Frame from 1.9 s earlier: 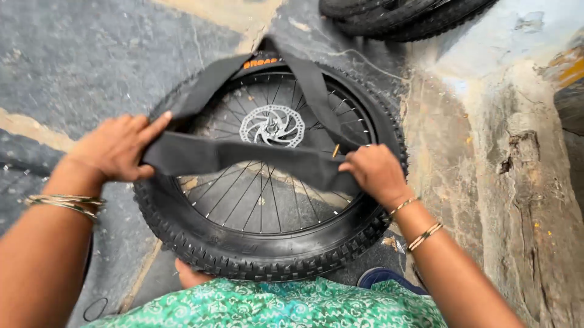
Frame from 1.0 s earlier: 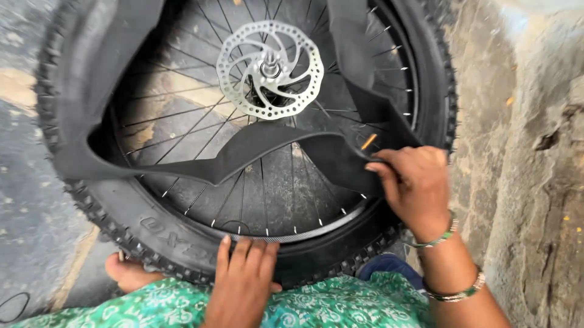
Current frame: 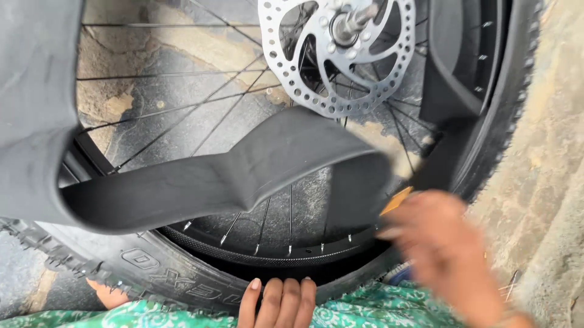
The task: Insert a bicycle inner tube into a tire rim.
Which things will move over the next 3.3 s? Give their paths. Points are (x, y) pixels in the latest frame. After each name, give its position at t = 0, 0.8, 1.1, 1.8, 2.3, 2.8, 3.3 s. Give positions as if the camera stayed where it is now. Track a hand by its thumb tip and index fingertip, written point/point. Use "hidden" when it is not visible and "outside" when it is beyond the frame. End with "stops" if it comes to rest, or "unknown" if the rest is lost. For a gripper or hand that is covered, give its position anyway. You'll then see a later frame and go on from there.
black rubber inner tube: (297, 141) (281, 155) (299, 150) (318, 137) (312, 160) (461, 118) outside
bicycle wheel with fat knobby tire and brake disc: (306, 59) (303, 65) (315, 63) (329, 66) stops
left hand: (302, 283)/(303, 282) (309, 311)/(313, 267) (329, 307)/(332, 260) (344, 260)/(330, 190) (347, 258)/(339, 229) (328, 206)/(327, 165) (240, 264)/(252, 248)
right hand: (399, 234)/(390, 215) (348, 248)/(347, 236) (372, 216)/(371, 216) (389, 254)/(383, 248) (409, 237)/(439, 195) outside outside

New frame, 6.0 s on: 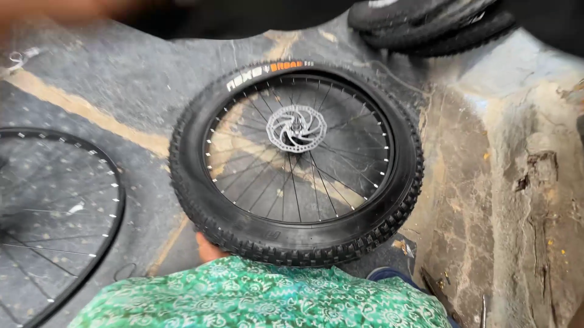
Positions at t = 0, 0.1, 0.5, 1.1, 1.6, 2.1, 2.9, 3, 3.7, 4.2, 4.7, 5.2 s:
black rubber inner tube: (265, 16) (403, 67) (262, 142) (270, 170) (260, 184) (264, 180) (263, 217) (261, 214) (258, 183) (250, 181) (254, 186) (258, 186)
bicycle wheel with fat knobby tire and brake disc: (297, 148) (297, 148) (297, 148) (277, 151) (267, 149) (277, 142) (293, 141) (294, 140) (275, 145) (263, 143) (269, 144) (264, 146)
small brass valve core: hidden hidden hidden hidden hidden hidden hidden hidden (437, 218) (297, 220) (303, 226) (304, 232)
left hand: (215, 62)/(196, 49) (239, 107)/(222, 94) (280, 223)/(277, 209) (287, 288)/(281, 241) (272, 280)/(275, 244) (275, 281)/(283, 253) (271, 264)/(279, 247) (267, 259)/(280, 247) (285, 269)/(295, 249) (288, 272)/(291, 252) (283, 264)/(291, 242) (286, 263)/(294, 245)

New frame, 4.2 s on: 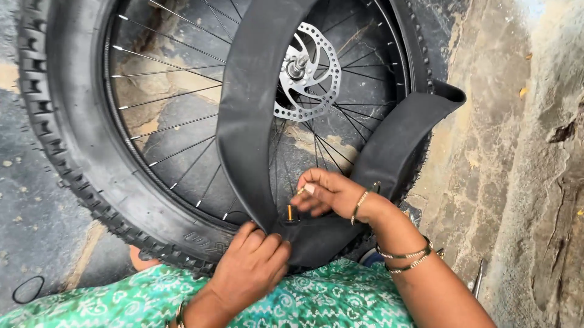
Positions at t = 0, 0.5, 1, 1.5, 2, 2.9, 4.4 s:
black rubber inner tube: (245, 137) (249, 142) (255, 143) (256, 140) (265, 138) (270, 135) (264, 137)
bicycle wheel with fat knobby tire and brake disc: (274, 87) (280, 87) (277, 90) (281, 88) (307, 92) (309, 94) (302, 93)
small brass valve core: (300, 191) (311, 208) (312, 219) (312, 219) (312, 214) (311, 219) (305, 223)
left hand: (286, 267)/(293, 244) (279, 253)/(293, 227) (284, 254)/(298, 234) (282, 260)/(299, 241) (280, 260)/(298, 238) (292, 261)/(299, 235) (286, 257)/(296, 234)
right hand: (306, 192)/(300, 195) (317, 207)/(310, 211) (318, 216)/(314, 212) (319, 215)/(317, 210) (317, 205)/(315, 205) (313, 214)/(310, 213) (310, 219)/(306, 220)

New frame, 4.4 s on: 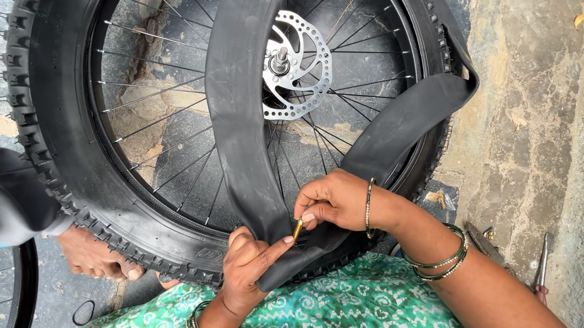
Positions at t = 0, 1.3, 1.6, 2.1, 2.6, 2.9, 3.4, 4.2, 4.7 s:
black rubber inner tube: (239, 141) (233, 155) (237, 156) (237, 158) (231, 157) (230, 147) (231, 144) (228, 165) (234, 163)
bicycle wheel with fat knobby tire and brake disc: (265, 87) (255, 86) (256, 87) (255, 89) (251, 89) (244, 94) (246, 97) (246, 98) (251, 92)
small brass valve core: (300, 222) (300, 227) (298, 230) (300, 235) (307, 225) (312, 232) (313, 231) (312, 233) (312, 238)
left hand: (287, 260)/(290, 237) (278, 264)/(290, 241) (277, 267)/(289, 245) (281, 269)/(284, 248) (280, 267)/(290, 248) (278, 271)/(287, 251) (283, 268)/(289, 250) (275, 267)/(288, 252) (276, 268)/(290, 254)
right hand: (305, 217)/(301, 219) (302, 221)/(298, 223) (301, 224)/(297, 226) (303, 229)/(297, 231) (312, 228)/(301, 223) (319, 237)/(311, 229) (319, 226)/(312, 223) (317, 228)/(314, 227) (312, 232)/(315, 234)

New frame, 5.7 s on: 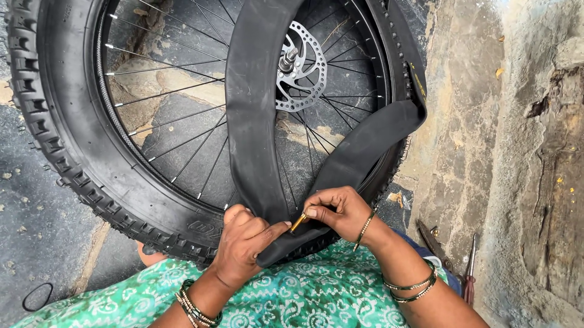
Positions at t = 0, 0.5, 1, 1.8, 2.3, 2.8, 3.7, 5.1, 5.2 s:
black rubber inner tube: (252, 141) (251, 134) (247, 177) (237, 198) (243, 204) (242, 197) (234, 190) (231, 195) (232, 195)
small brass valve core: (304, 216) (303, 217) (336, 286) (310, 296) (305, 298) (299, 297) hidden (292, 297) (293, 296)
left hand: (280, 240)/(289, 223) (273, 243)/(292, 228) outside/(306, 327) (290, 315)/(289, 301) (282, 302)/(286, 286) (281, 299)/(284, 287) (281, 297)/(283, 294) (287, 297)/(282, 294) (287, 297)/(282, 295)
right hand: (308, 212)/(303, 212) (307, 217)/(304, 217) (330, 296)/(327, 283) (311, 309)/(303, 284) (309, 306)/(309, 295) (304, 300)/(308, 293) (304, 299)/(300, 288) (303, 300)/(295, 289) (301, 300)/(294, 287)

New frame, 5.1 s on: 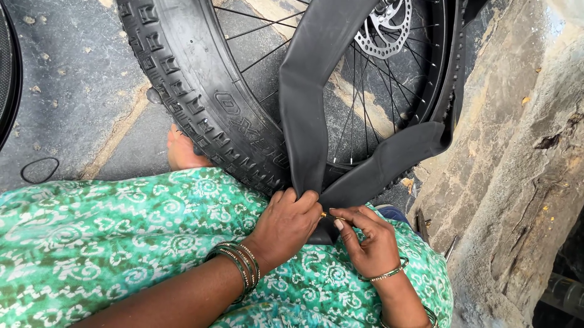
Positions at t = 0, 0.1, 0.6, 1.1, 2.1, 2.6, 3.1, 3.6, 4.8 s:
black rubber inner tube: (303, 109) (303, 110) (302, 109) (303, 111) (306, 96) (364, 65) (395, 73) (311, 78) (268, 88)
bicycle wheel with fat knobby tire and brake disc: (342, 41) (342, 41) (342, 41) (342, 41) (342, 41) (342, 41) (342, 41) (336, 47) (320, 57)
small brass valve core: (328, 216) (328, 216) (330, 216) (327, 215) (351, 185) (394, 180) (475, 87) (357, 112) (331, 137)
left hand: (317, 219)/(312, 215) (317, 218)/(312, 216) (315, 217)/(311, 218) (318, 218)/(311, 220) (304, 194)/(320, 181) (342, 187)/(353, 157) (336, 100)/(376, 56) (315, 218)/(326, 172) (296, 200)/(292, 197)
right hand: (338, 221)/(333, 210) (335, 221)/(332, 209) (330, 226)/(337, 207) (330, 215)/(332, 212) (320, 234)/(345, 193) (309, 209)/(379, 182) (448, 158)/(458, 112) (349, 173)/(353, 122) (345, 192)/(339, 168)

